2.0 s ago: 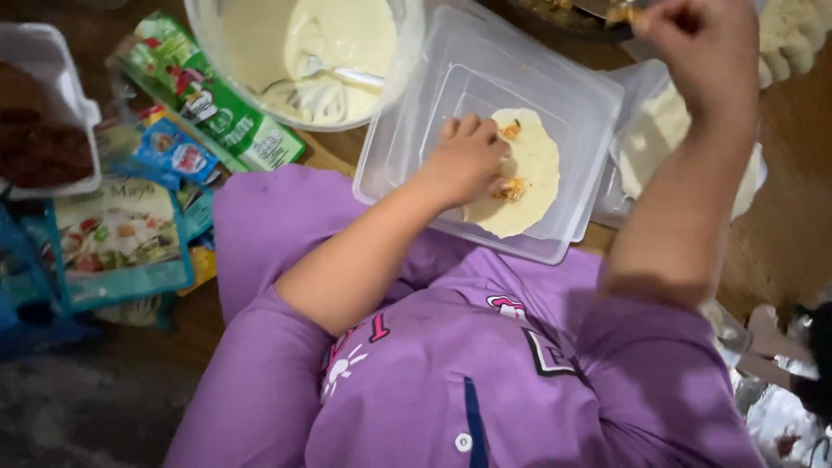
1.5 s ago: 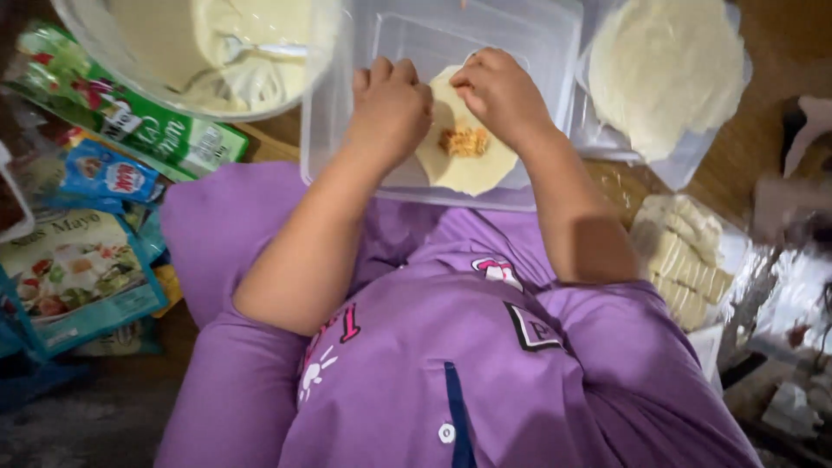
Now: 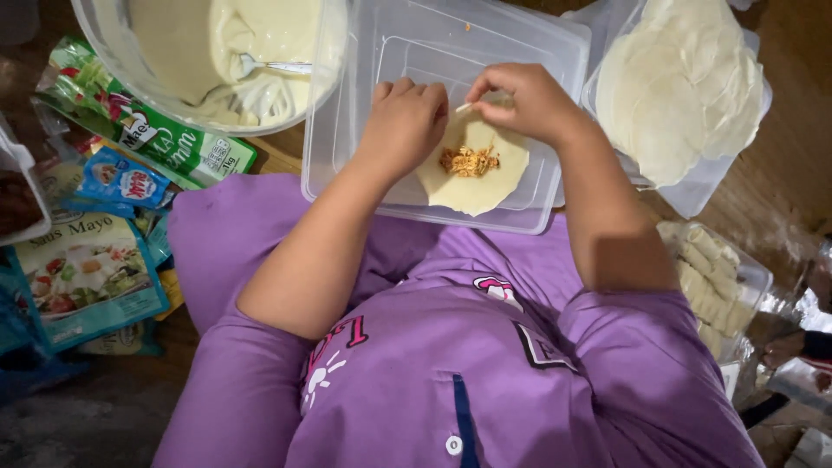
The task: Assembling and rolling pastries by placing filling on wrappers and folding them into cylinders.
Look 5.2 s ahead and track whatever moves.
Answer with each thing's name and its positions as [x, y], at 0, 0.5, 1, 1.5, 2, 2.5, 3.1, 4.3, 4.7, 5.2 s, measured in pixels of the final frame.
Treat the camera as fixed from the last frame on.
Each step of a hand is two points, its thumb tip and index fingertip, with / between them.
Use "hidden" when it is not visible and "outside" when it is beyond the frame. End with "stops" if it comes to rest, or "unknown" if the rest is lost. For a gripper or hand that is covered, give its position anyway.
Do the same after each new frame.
round pastry wrapper: [473, 161] [451, 197] [468, 105] [463, 104] [482, 115] [483, 142] [469, 124] [460, 107] stops
metal spoon: [273, 65] [273, 65] [222, 47] [202, 98] [272, 62] [505, 175] [474, 28] [279, 61] stops
left hand: [439, 111]/[435, 106] [425, 105]/[421, 93] [444, 101]/[439, 72] [441, 105]/[437, 73] [440, 113]/[431, 105] [439, 103]/[449, 93] [415, 123]/[409, 115] [416, 120]/[420, 109] [414, 133]/[420, 128] [395, 136]/[396, 132]
right hand: [479, 109]/[473, 102] [280, 40]/[276, 34] [255, 50]/[262, 56] [224, 104]/[236, 110] [336, 81]/[326, 90] [535, 201]/[531, 197] [494, 64]/[487, 53] [447, 145]/[446, 128] [429, 155]/[430, 130] [433, 155]/[426, 130]

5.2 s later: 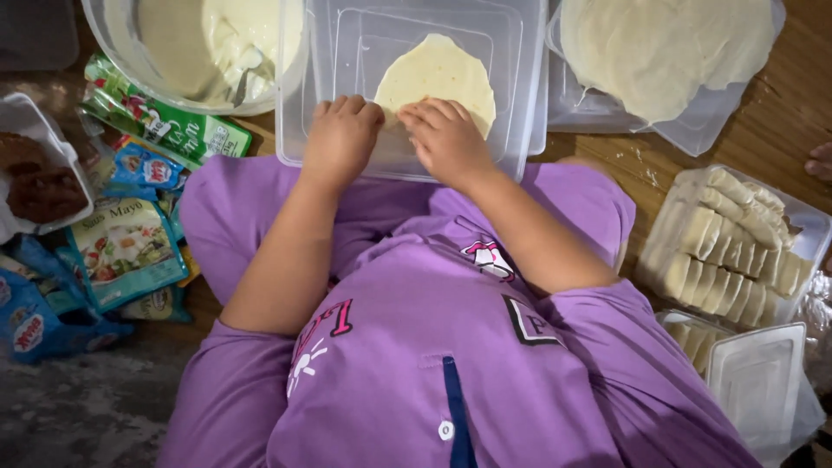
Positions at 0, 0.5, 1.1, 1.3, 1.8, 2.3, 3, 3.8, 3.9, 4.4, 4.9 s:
round pastry wrapper: [435, 86] [451, 86] [449, 85] [449, 81] [449, 76] [454, 73] [442, 103] [444, 96] [448, 98] [455, 117] [453, 118]
left hand: [376, 127]/[377, 122] [434, 150]/[442, 116] [424, 140]/[431, 109] [426, 131]/[428, 109] [427, 107]/[426, 76] [436, 88]/[436, 65] [421, 107]/[430, 100] [415, 90]/[421, 68] [430, 109]/[437, 75] [446, 113]/[458, 90] [442, 109]/[461, 92]
right hand: [416, 139]/[402, 116] [482, 135]/[481, 130] [447, 135]/[451, 109] [443, 129]/[447, 110] [460, 111]/[455, 96] [472, 99]/[473, 72] [458, 124]/[446, 105] [459, 117]/[456, 85] [451, 116]/[452, 84] [448, 186]/[467, 84] [444, 198]/[463, 93]

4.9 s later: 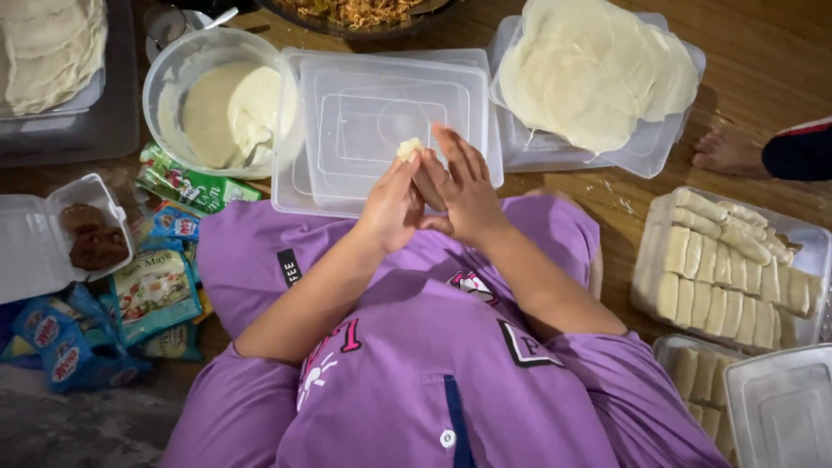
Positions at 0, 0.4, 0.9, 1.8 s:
round pastry wrapper: [419, 166] [424, 168] [583, 192] [810, 197]
left hand: [410, 161]/[425, 145] [402, 152]/[423, 141] [341, 74]/[301, 24] unknown
right hand: [419, 232]/[423, 146] [427, 200]/[443, 141] [584, 195]/[583, 179] [812, 223]/[831, 199]

